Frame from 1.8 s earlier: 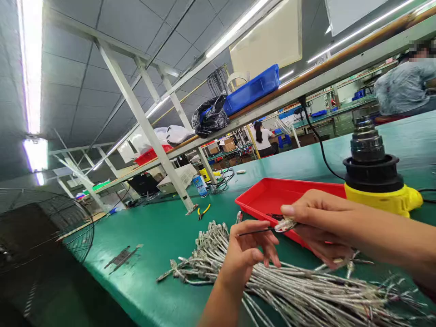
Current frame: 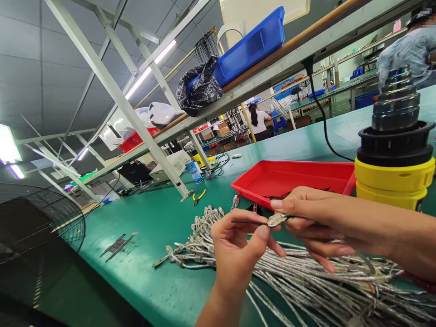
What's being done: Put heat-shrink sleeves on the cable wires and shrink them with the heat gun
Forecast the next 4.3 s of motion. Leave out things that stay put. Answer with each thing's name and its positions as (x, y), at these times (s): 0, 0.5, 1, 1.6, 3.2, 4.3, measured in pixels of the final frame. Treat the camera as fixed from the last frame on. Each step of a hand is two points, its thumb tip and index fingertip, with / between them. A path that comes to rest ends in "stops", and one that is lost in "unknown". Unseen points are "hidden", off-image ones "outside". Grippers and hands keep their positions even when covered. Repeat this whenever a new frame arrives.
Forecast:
silver braided cable with wire ends: (368, 263) (369, 260) (367, 262) (363, 263) (357, 247) (321, 244)
black heat-shrink sleeve: (248, 222) (250, 226) (249, 223) (246, 219) (258, 202) (266, 232)
left hand: (272, 226)/(271, 225) (272, 227)/(269, 222) (270, 224)/(269, 221) (259, 216)/(261, 216) (242, 211)/(238, 200) (248, 240)/(245, 245)
right hand: (265, 205)/(316, 232) (266, 206)/(324, 224) (266, 202)/(317, 228) (263, 203)/(310, 229) unknown

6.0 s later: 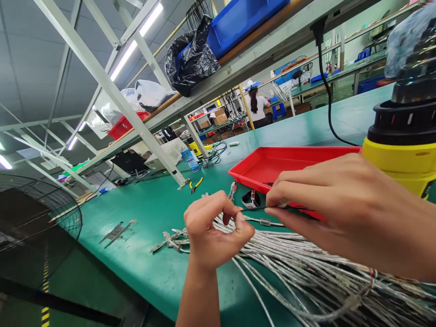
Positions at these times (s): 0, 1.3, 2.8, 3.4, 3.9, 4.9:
silver braided cable with wire ends: (279, 224) (354, 226) (368, 225) (400, 213) (419, 209) hidden
black heat-shrink sleeve: (258, 208) (277, 195) (293, 191) hidden hidden hidden
left hand: (237, 215)/(237, 226) (253, 206)/(264, 203) (237, 184)/(239, 182) (286, 162)/(284, 154) (308, 202)/(300, 199) (276, 128)/(302, 128)
right hand: (280, 203)/(278, 215) (294, 191)/(296, 204) (288, 186)/(286, 192) (308, 161)/(305, 166) (328, 149)/(326, 157) (389, 123)/(403, 134)

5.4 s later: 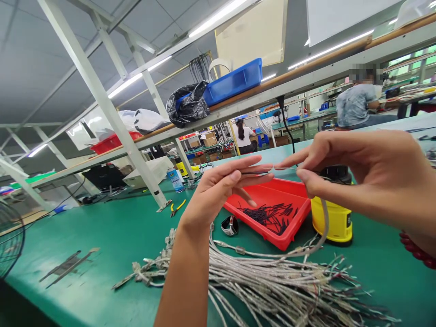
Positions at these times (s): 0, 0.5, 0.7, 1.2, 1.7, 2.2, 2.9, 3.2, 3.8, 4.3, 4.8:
black heat-shrink sleeve: (253, 174) (250, 168) (251, 168) (254, 172) (254, 173) (255, 174) (256, 173) (255, 173) (255, 169) (262, 173) (262, 169)
left hand: (242, 170)/(262, 158) (241, 166)/(252, 143) (242, 166)/(252, 144) (245, 168)/(258, 151) (246, 170)/(259, 153) (246, 171)/(259, 154) (246, 171)/(263, 153) (246, 170)/(261, 152) (249, 164)/(262, 150) (261, 165)/(258, 164) (259, 163)/(254, 164)
right hand: (293, 179)/(312, 185) (294, 179)/(314, 187) (295, 178)/(313, 187) (302, 180)/(317, 185) (299, 178)/(312, 187) (300, 178)/(313, 187) (299, 177)/(312, 187) (300, 176)/(308, 185) (296, 174)/(305, 180) (292, 170)/(295, 176) (289, 164)/(288, 172)

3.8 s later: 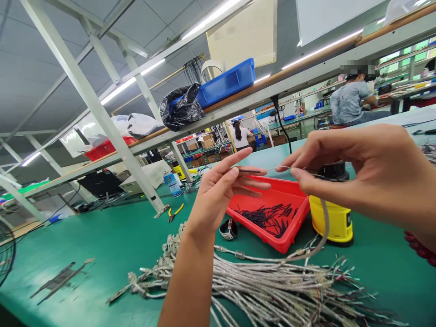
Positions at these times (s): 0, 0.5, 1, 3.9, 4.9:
silver braided cable with wire ends: (326, 233) (328, 229) (325, 228) (337, 247) (274, 277)
left hand: (242, 166)/(255, 151) (255, 167)/(252, 165) (253, 164)/(248, 165) (275, 232)/(277, 231) (249, 213)/(240, 241)
right hand: (291, 175)/(301, 181) (287, 170)/(291, 177) (284, 165)/(283, 173) (282, 185)/(288, 192) (257, 225)/(251, 221)

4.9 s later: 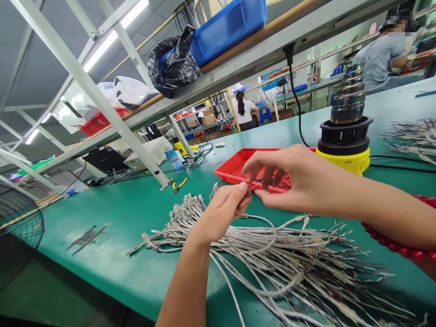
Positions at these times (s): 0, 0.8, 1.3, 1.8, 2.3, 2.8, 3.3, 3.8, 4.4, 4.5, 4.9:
silver braided cable with wire ends: (272, 238) (266, 239) (263, 239) (264, 240) (252, 240) (253, 242) (253, 242) (264, 241) (265, 240) stops
black heat-shrink sleeve: hidden hidden hidden hidden hidden hidden (268, 173) (248, 166) (244, 157) stops
left hand: (250, 182)/(239, 207) (232, 180)/(223, 210) (234, 176)/(231, 204) (245, 186)/(240, 213) (191, 168)/(192, 194) (222, 175)/(220, 201) (223, 175)/(217, 201) (211, 171)/(222, 170) (214, 171)/(229, 167) stops
right hand: (258, 192)/(252, 189) (273, 172)/(293, 181) (252, 185)/(252, 184) (261, 193)/(268, 202) (284, 178)/(282, 183) (285, 194)/(283, 192) (267, 171)/(268, 178) (250, 170)/(269, 194) (252, 150)/(249, 169) (253, 148)/(261, 177) (254, 143)/(268, 178)

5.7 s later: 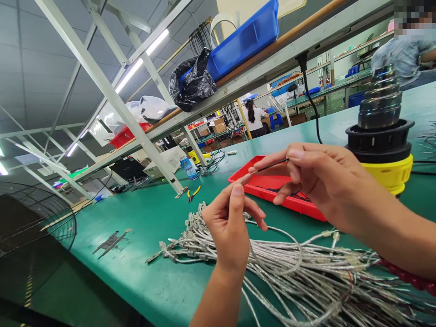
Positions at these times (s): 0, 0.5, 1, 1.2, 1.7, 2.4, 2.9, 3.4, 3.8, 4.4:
black heat-shrink sleeve: (272, 164) (273, 163) (272, 165) (272, 165) (272, 166) (279, 166) (268, 166) (265, 174) (260, 174) (261, 176)
left hand: (238, 181)/(254, 177) (240, 180)/(255, 176) (238, 183)/(254, 179) (238, 183)/(253, 178) (236, 182)/(252, 177) (246, 182)/(259, 175) (256, 178)/(256, 177) (251, 179)/(253, 181) (245, 177)/(247, 178) (247, 176)/(248, 180)
right hand: (282, 151)/(302, 188) (282, 150)/(305, 184) (281, 150)/(301, 182) (280, 150)/(303, 181) (278, 152)/(301, 183) (289, 155)/(310, 186) (275, 171)/(276, 142) (267, 172)/(272, 166) (263, 178)/(273, 168) (262, 175)/(279, 174)

